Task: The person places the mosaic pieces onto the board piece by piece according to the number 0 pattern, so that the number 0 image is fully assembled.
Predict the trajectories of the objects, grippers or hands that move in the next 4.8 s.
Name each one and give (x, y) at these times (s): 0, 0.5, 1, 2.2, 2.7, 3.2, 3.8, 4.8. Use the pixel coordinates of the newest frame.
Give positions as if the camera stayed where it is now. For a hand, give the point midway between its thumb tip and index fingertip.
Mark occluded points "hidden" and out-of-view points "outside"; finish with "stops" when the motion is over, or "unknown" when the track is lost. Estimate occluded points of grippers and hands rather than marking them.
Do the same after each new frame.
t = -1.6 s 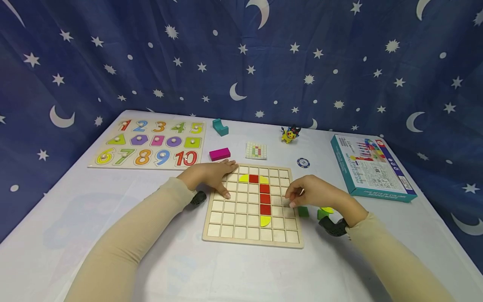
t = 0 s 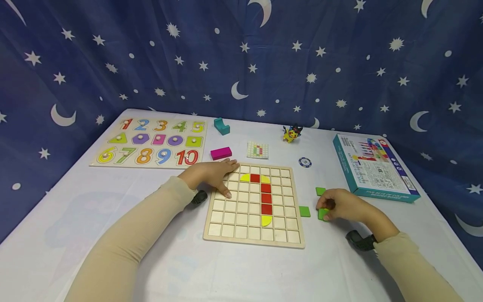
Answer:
green square tile: (322, 214) (315, 210) (305, 205) (254, 220) stops
right hand: (319, 215) (315, 208) (302, 200) (250, 217) (254, 212) (284, 200) (319, 205) (321, 204)

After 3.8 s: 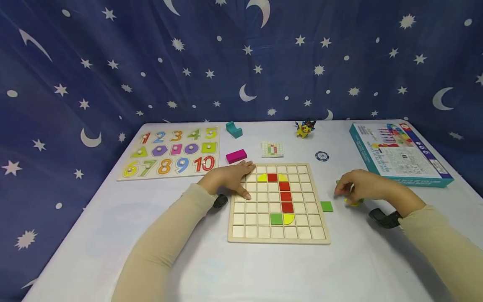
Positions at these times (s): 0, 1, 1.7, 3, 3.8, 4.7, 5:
yellow quarter-circle tile: (350, 201) (346, 196) (321, 195) (271, 209) (263, 218) stops
right hand: (339, 199) (341, 198) (318, 196) (269, 209) (259, 218) (284, 202) (305, 200)

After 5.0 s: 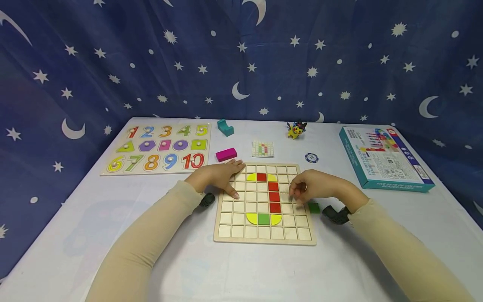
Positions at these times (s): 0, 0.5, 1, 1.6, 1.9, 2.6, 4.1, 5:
green square tile: (314, 207) (313, 207) (313, 204) (309, 194) (296, 193) (262, 193) (251, 186) (251, 186)
right hand: (294, 200) (311, 207) (312, 206) (308, 193) (294, 191) (260, 191) (263, 179) (320, 183)

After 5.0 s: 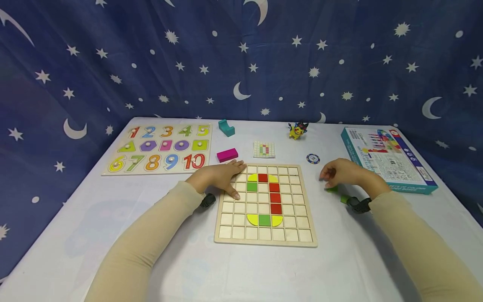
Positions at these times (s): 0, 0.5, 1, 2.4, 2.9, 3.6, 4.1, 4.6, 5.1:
green square tile: (331, 188) (331, 188) (319, 183) (251, 196) stops
green square tile: (345, 199) (345, 199) (345, 199) (345, 199) (345, 199) (345, 199) (345, 199) (344, 197) (324, 193)
right hand: (321, 184) (325, 189) (318, 183) (248, 193) (248, 194) (291, 189) (330, 194) (338, 200) (323, 191)

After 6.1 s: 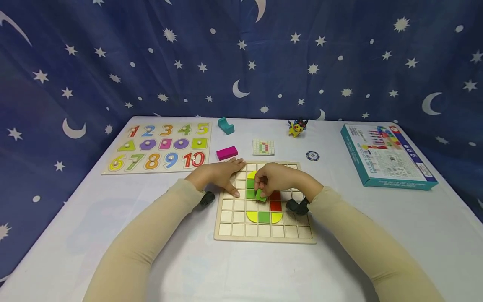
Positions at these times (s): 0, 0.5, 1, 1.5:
green square tile: (260, 196) (251, 204) stops
right hand: (259, 194) (248, 203) (248, 204) (259, 193)

